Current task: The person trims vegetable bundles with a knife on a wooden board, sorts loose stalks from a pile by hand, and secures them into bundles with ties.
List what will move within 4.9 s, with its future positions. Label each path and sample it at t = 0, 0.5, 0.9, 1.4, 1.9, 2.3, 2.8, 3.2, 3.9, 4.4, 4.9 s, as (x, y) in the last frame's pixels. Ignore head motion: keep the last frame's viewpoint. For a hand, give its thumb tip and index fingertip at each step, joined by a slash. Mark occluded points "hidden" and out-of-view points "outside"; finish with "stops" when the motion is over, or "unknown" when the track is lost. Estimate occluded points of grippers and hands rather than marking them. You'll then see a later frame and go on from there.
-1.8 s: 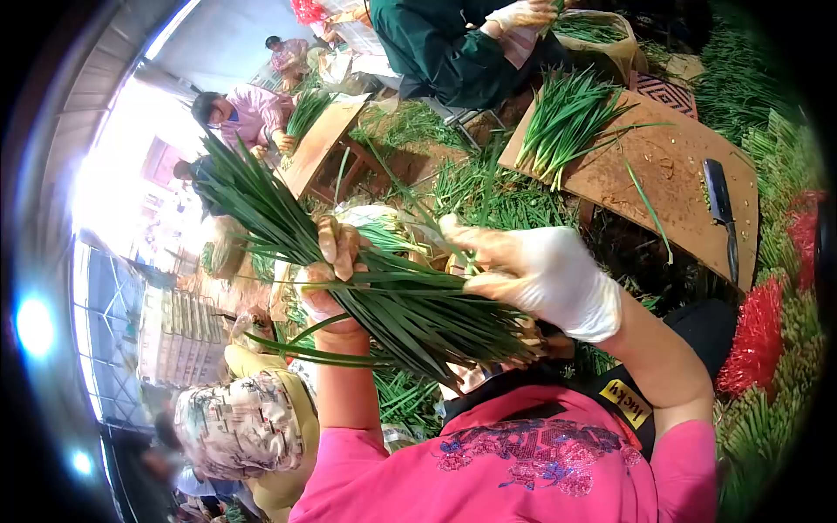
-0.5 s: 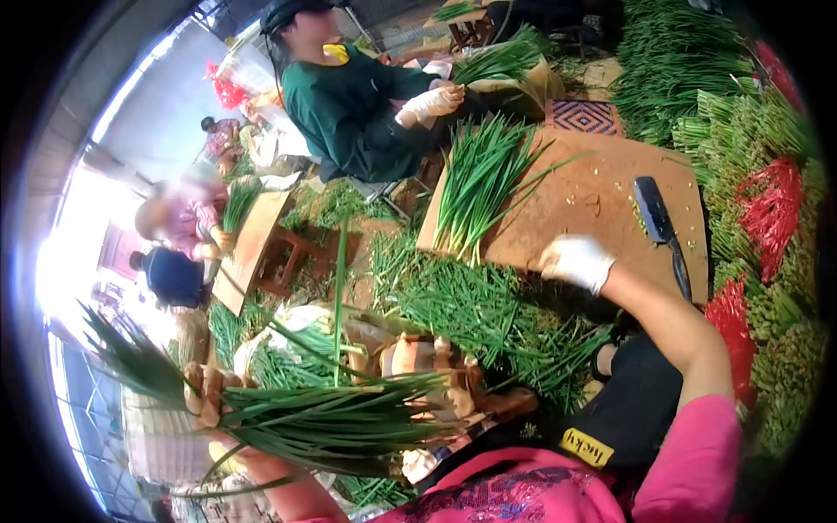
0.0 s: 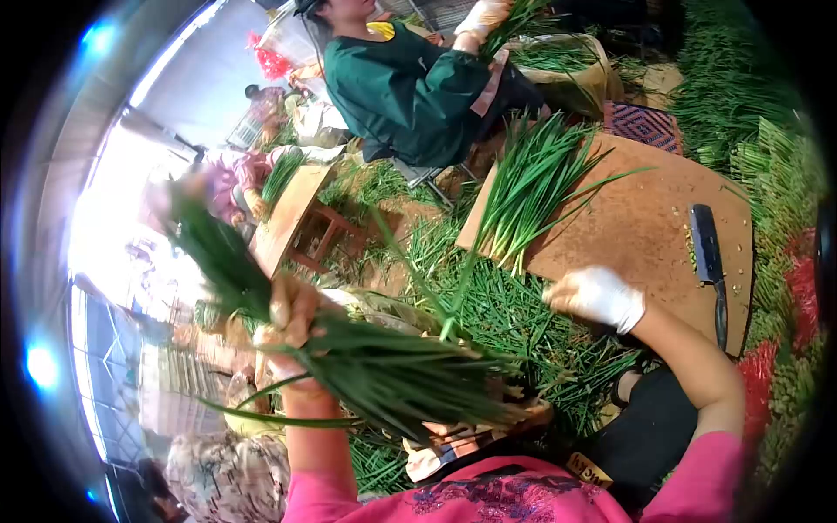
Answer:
large bunch of green stalks: (340, 350) (443, 186) (589, 111) (552, 188) (550, 209) (585, 212) (588, 216) (601, 212) (582, 216) stops
left hand: (264, 312)/(276, 318) (452, 177)/(472, 129) (625, 106)/(613, 81) (554, 101)/(545, 76) (492, 193)/(480, 187) (581, 251)/(564, 222) (566, 252)/(535, 206) (585, 248)/(550, 212) (502, 254)/(492, 257) (552, 430)/(548, 426) (291, 423)/(294, 416)
right hand: (553, 305)/(551, 297) (488, 306)/(504, 156) (583, 198)/(601, 127) (581, 126)/(591, 121) (635, 195)/(636, 187) (606, 251)/(619, 256) (620, 260)/(648, 215) (622, 251)/(644, 232) (662, 249)/(663, 230) (537, 272)/(522, 246) (386, 314)/(382, 304)

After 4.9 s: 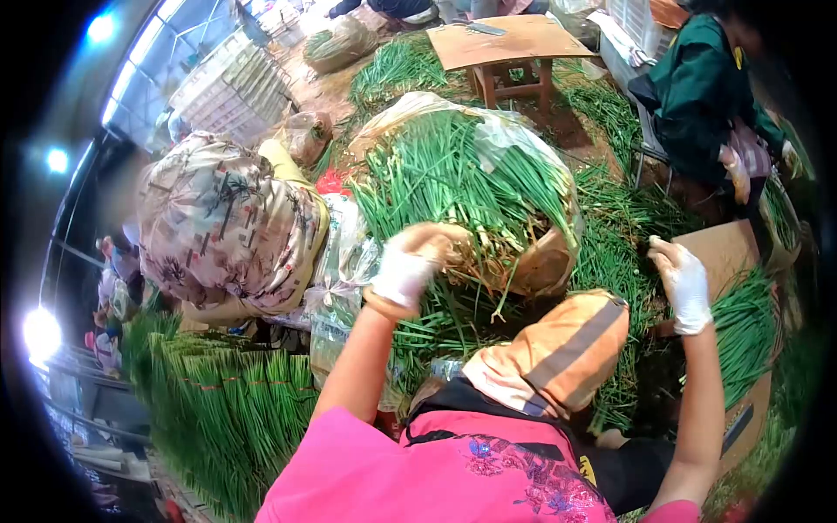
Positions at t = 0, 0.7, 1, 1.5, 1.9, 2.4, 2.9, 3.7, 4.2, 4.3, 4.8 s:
medium bunch of green stalks: (530, 183) (530, 183) (530, 183) (511, 142) (519, 166) (460, 237) (475, 238) (537, 210) (676, 216) (681, 220) (561, 365)
bunch of green stalks with muddy roots: (425, 183) (425, 183) (425, 183) (425, 183) (425, 183) (425, 237) (423, 238) (436, 224) (445, 221) stops
left hand: (450, 239)/(459, 234) (446, 244)/(447, 216) (445, 241)/(436, 207) (427, 280)/(426, 254) (482, 246)/(495, 240) (443, 288)/(471, 282) (449, 283)/(469, 278) (481, 261)/(486, 262) (472, 269)/(486, 264) (462, 293)/(466, 282) (634, 313)/(645, 285)
right hand: (660, 256)/(658, 243) (444, 228)/(483, 208) (456, 231)/(497, 200) (520, 179)/(526, 183) (537, 216)/(550, 222) (480, 311)/(477, 281) (478, 276)/(479, 277) (547, 267)/(545, 257) (673, 332)/(671, 300) (681, 344)/(681, 310) (670, 405)/(676, 388)

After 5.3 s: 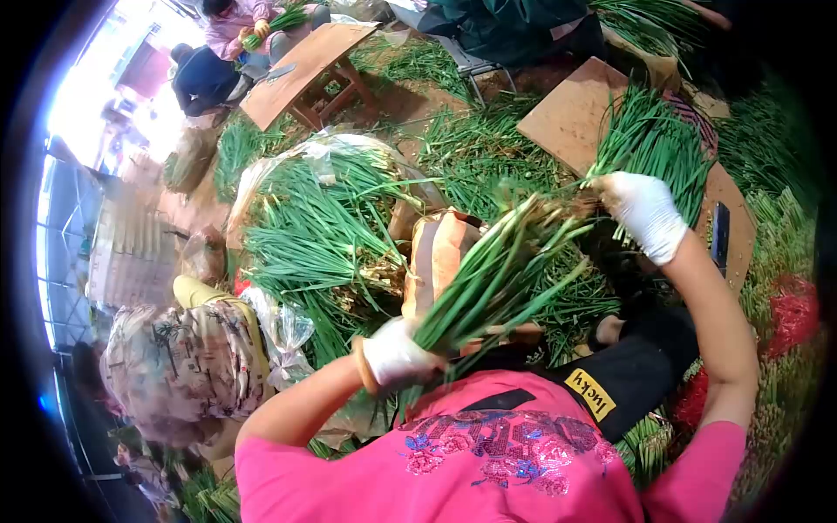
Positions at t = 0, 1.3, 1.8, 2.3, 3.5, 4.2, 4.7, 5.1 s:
medium bunch of green stalks: (477, 288) (460, 307) (432, 336) (445, 319) (459, 320) (466, 323) (402, 333) (385, 339)
left hand: (446, 366)/(463, 335) (395, 340)/(410, 298) (366, 345)/(406, 308) (418, 376)/(427, 346) (448, 385)/(453, 359) (435, 394)/(443, 375) (393, 391)/(407, 386) (377, 403)/(399, 388)
right hand: (604, 194)/(595, 179) (541, 277)/(529, 269) (534, 299)/(532, 290) (551, 252)/(547, 262) (504, 281)/(498, 281) (536, 255)/(530, 231) (611, 281)/(611, 267) (501, 333)/(497, 318)

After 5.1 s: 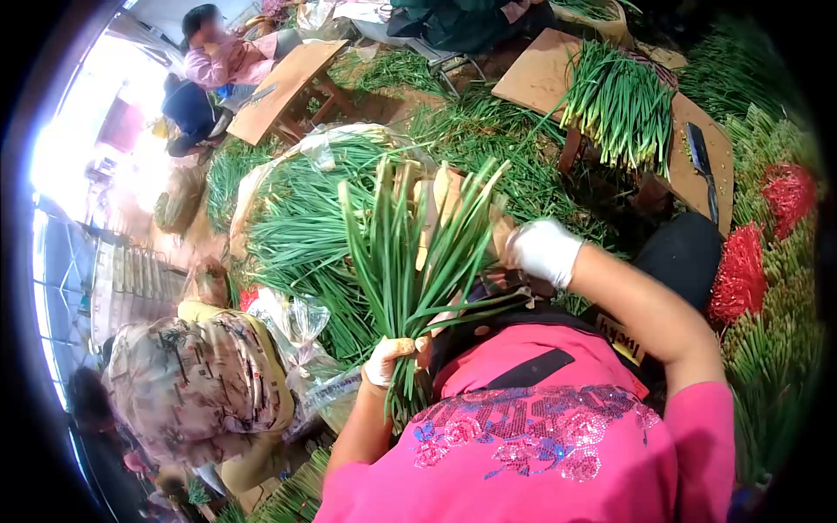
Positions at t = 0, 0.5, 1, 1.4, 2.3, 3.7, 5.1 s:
medium bunch of green stalks: (408, 275) (401, 284) (405, 276) (405, 274) (401, 267) (447, 276) (471, 271)
left hand: (409, 345)/(431, 330) (403, 342)/(417, 342) (410, 332)/(417, 335) (402, 332)/(416, 338) (411, 332)/(418, 335) (448, 343)/(455, 327) (478, 332)/(483, 315)
right hand: (520, 257)/(512, 246) (513, 279)/(515, 271) (508, 280)/(508, 274) (587, 236)/(586, 222) (553, 174)/(545, 164) (599, 166)/(596, 167) (488, 165)/(488, 162)

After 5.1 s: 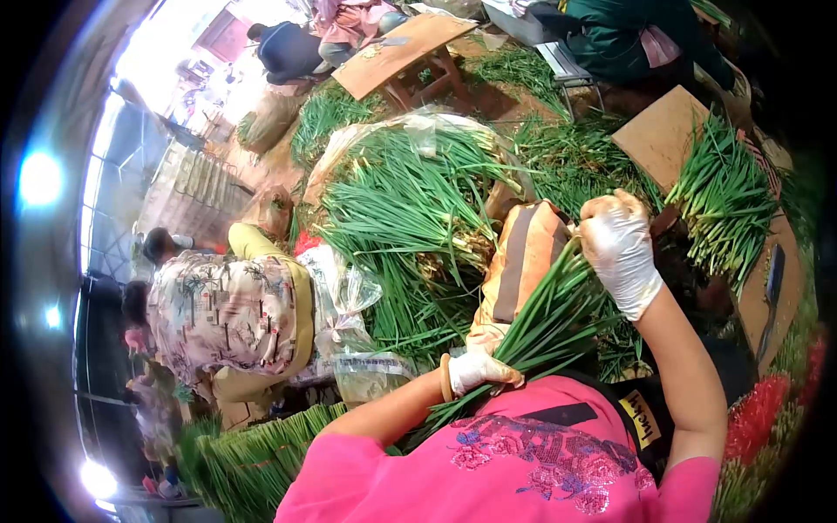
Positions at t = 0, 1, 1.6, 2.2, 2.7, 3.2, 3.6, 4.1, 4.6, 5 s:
medium bunch of green stalks: (534, 327) (540, 344) (512, 349) (544, 329) (562, 311) (557, 306) (557, 311) (545, 313) (537, 314) (527, 310)
a few long green stalks: hidden (722, 257) (518, 308) (619, 267) hidden hidden hidden hidden hidden hidden
left hand: (515, 381)/(526, 366) (490, 378)/(504, 344) (448, 361)/(457, 326) (542, 263)/(551, 268) (570, 339)/(574, 261) (571, 318)/(573, 278) (569, 321)/(584, 292) (561, 311)/(577, 290) (555, 301)/(571, 285) (544, 298)/(563, 286)

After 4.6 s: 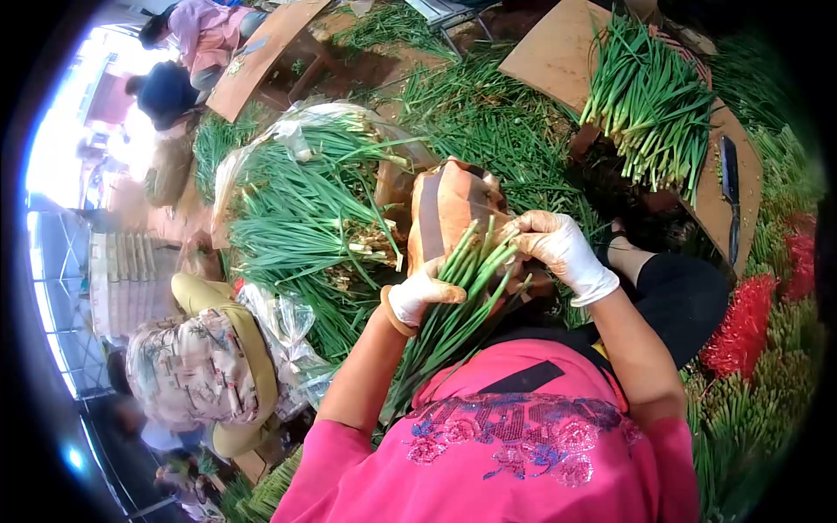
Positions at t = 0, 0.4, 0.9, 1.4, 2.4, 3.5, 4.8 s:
large bunch of green stalks: (651, 105) (651, 105) (651, 105) (651, 105) (651, 105) (663, 111) (677, 144)
medium bunch of green stalks: (451, 311) (439, 310) (456, 313) (497, 296) hidden (569, 45) (569, 45)
left hand: (465, 295)/(486, 261) (451, 296)/(476, 266) (480, 289)/(484, 248) (510, 326)/(496, 270) (498, 102)/(503, 90) (632, 85)/(601, 70) (641, 130)/(634, 95)
right hand: (516, 240)/(504, 228) (677, 91)/(674, 67) (522, 267)/(505, 250) (503, 263)/(500, 240) unknown

